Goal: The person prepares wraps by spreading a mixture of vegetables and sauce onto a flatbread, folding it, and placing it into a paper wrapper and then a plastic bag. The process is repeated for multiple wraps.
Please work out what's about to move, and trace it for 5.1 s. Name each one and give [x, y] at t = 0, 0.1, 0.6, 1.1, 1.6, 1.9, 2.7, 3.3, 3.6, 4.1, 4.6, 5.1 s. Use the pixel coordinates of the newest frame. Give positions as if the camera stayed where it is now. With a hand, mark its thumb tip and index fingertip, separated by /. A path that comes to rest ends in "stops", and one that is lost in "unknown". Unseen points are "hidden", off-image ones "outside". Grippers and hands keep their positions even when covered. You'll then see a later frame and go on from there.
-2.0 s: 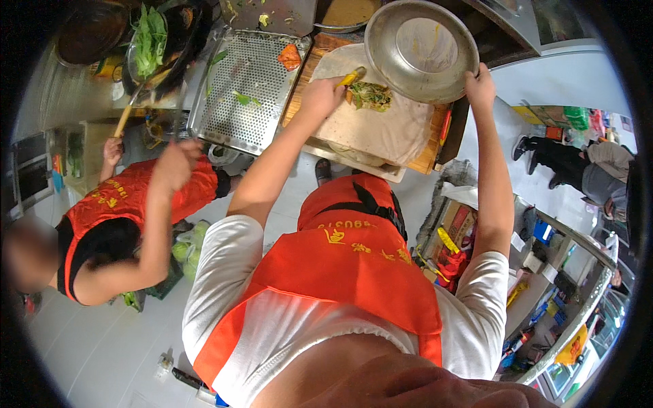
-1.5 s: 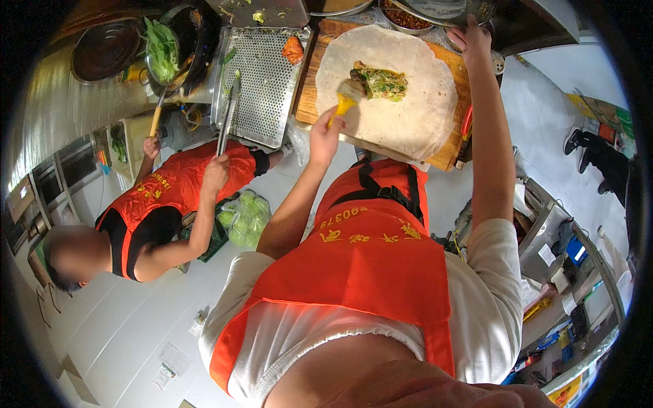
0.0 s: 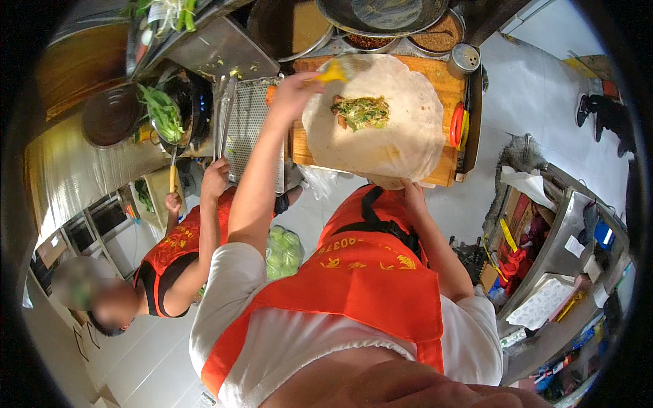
yellow sauce brush: [333, 72] [368, 82] [367, 84] [301, 19] [336, 62] [321, 83] [391, 86] [403, 92] [392, 152] [413, 135] [371, 19] hidden
left hand: [318, 81]/[318, 73] [348, 86]/[348, 79] [346, 85]/[345, 79] [299, 30]/[293, 25] [323, 70]/[324, 61] [311, 87]/[313, 82] [359, 87]/[363, 81] [387, 100]/[383, 95] [386, 165]/[386, 170] [407, 150]/[407, 155] [347, 36]/[356, 48] [358, 171]/[374, 177]
right hand: [402, 178]/[398, 177] [403, 177]/[398, 176] [403, 179]/[399, 176] [408, 172]/[404, 169] [402, 175]/[398, 172] [403, 174]/[399, 172] [405, 174]/[400, 174] [406, 173]/[402, 173] [405, 172]/[399, 172] [405, 170]/[400, 169] [404, 166]/[402, 163] [399, 170]/[390, 164]

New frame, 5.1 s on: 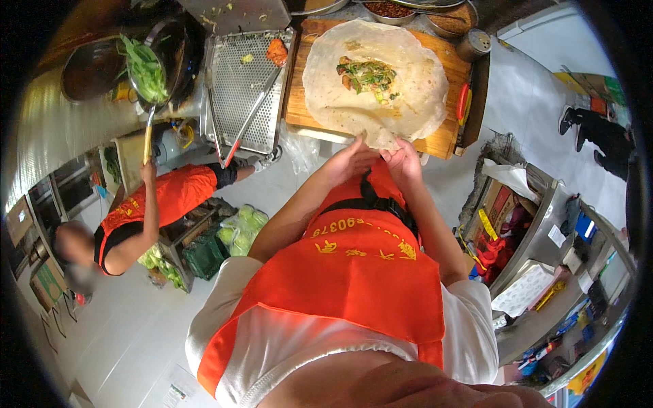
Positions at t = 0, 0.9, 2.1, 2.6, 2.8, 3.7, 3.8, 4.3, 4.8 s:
flatbread wrap with vegetable filling: [374, 82] [371, 95] [372, 76] [371, 83] [372, 85] [374, 70] [374, 70] [375, 71] [370, 71]
left hand: [357, 135]/[370, 145] [326, 127]/[336, 125] [363, 114]/[361, 90] [359, 119]/[362, 100] [357, 123]/[363, 105] [334, 84]/[332, 85] [326, 90]/[331, 96] [320, 76]/[319, 78] [312, 76]/[309, 79]
right hand: [400, 138]/[390, 132] [411, 152]/[402, 143] [369, 116]/[373, 93] [365, 120]/[367, 100] [367, 125]/[368, 105] [393, 108]/[397, 105] [399, 117]/[405, 117] [435, 102]/[437, 106] [435, 98]/[438, 90]

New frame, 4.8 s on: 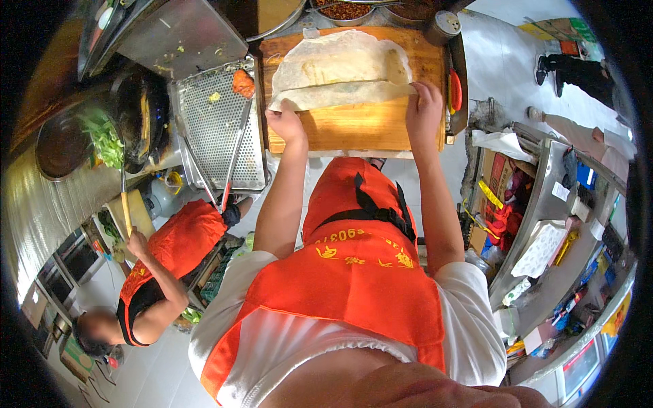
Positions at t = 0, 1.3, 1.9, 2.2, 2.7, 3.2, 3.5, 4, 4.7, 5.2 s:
flatbread wrap with vegetable filling: [342, 80] [340, 68] [344, 82] [345, 87] [347, 76] [341, 74] [396, 152] [509, 248] [522, 250] [525, 247]
left hand: [284, 98]/[282, 102] [340, 112]/[336, 103] [338, 115]/[338, 100] [337, 97]/[333, 93] [344, 83]/[339, 74] [333, 81]/[336, 61] [381, 155]/[403, 140] [508, 236]/[515, 246] [517, 241]/[526, 248] [520, 238]/[527, 246]
right hand: [415, 92]/[416, 83] [338, 102]/[340, 94] [352, 115]/[349, 103] [347, 96]/[348, 92] [352, 119]/[353, 83] [347, 81]/[342, 66] [393, 161]/[402, 151] [504, 249]/[508, 250] [507, 250]/[521, 249] [509, 246]/[524, 246]

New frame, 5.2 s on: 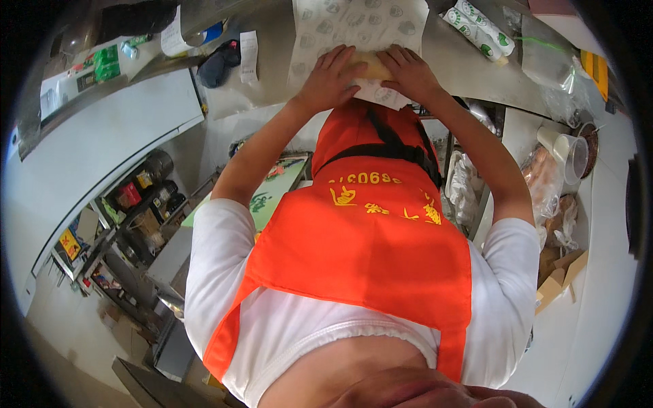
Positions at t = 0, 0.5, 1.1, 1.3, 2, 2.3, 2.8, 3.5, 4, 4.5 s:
flatbread wrap with vegetable filling: [370, 66] [371, 66] [369, 61] [371, 56] [367, 42] [366, 40] [383, 42] [380, 38] [384, 33] [378, 34]
printed paper wrapper: [359, 46] [359, 46] [361, 42] [362, 42] [362, 38] [359, 35] [381, 35] [379, 28] [383, 28] [379, 32]
left hand: [355, 87]/[364, 67] [354, 73]/[363, 60] [350, 76]/[355, 67] [357, 56]/[359, 44] [355, 46]/[361, 34] [293, 44]/[293, 42] [380, 46]/[370, 28] [372, 45]/[376, 31] [374, 37]/[378, 22] [370, 41]/[374, 28]
right hand: [385, 87]/[380, 52] [384, 85]/[377, 55] [382, 86]/[377, 52] [387, 60]/[390, 54] [374, 59]/[376, 28] [372, 55]/[376, 29] [376, 57]/[373, 33] [378, 49]/[374, 23] [387, 42]/[381, 17] [380, 46]/[379, 22]

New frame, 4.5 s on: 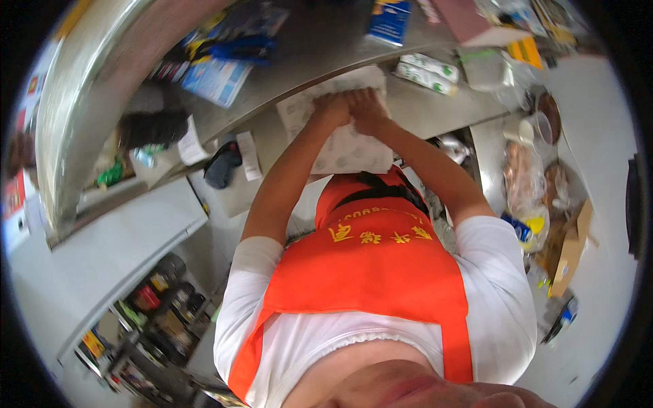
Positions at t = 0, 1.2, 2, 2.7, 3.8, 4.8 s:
flatbread wrap with vegetable filling: [349, 108] [329, 113] [343, 102] [338, 102] [345, 112] [345, 112]
printed paper wrapper: [349, 106] [330, 113] [347, 101] [341, 100] [345, 112] [345, 112]
clear plastic bag: hidden [445, 65] [499, 74] [499, 102] [406, 159] [398, 156]
left hand: [345, 117]/[344, 103] [323, 127]/[315, 105] [341, 122]/[338, 102] [328, 117]/[321, 94] [307, 171]/[365, 165] [366, 154]/[375, 158]
right hand: [354, 118]/[346, 97] [450, 73]/[444, 71] [490, 118]/[493, 116] [487, 130]/[482, 131] [448, 156]/[448, 161] [437, 153]/[442, 161]

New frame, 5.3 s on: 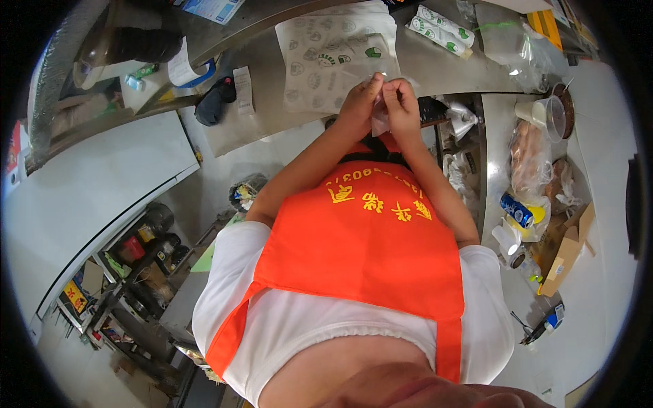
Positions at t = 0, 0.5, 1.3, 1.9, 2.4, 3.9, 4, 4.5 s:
flatbread wrap with vegetable filling: [352, 52] [352, 52] [359, 51] [259, 58] [365, 78] hidden hidden [358, 78]
printed paper wrapper: [352, 52] [352, 52] [365, 51] [273, 59] [359, 80] hidden hidden [358, 78]
clear plastic bag: [380, 100] [367, 99] [356, 139] [347, 86] [359, 101] [363, 98] [362, 103] [354, 82]
wrap rolled in green-printed paper: [440, 38] [440, 38] [440, 38] [440, 38] [440, 38] [453, 43] [444, 48] [328, 52]
left hand: [379, 77]/[390, 87] [350, 64]/[354, 73] [363, 65]/[358, 40] [306, 60]/[275, 39] [367, 89]/[356, 62] [436, 43]/[441, 31] [424, 51]/[430, 37] [351, 60]/[348, 37]
right hand: [385, 89]/[383, 90] [382, 90]/[388, 77] [381, 119]/[381, 98] [375, 60]/[376, 53] [378, 60]/[371, 69] [361, 73]/[351, 74] [362, 78]/[355, 78] [380, 51]/[367, 53]

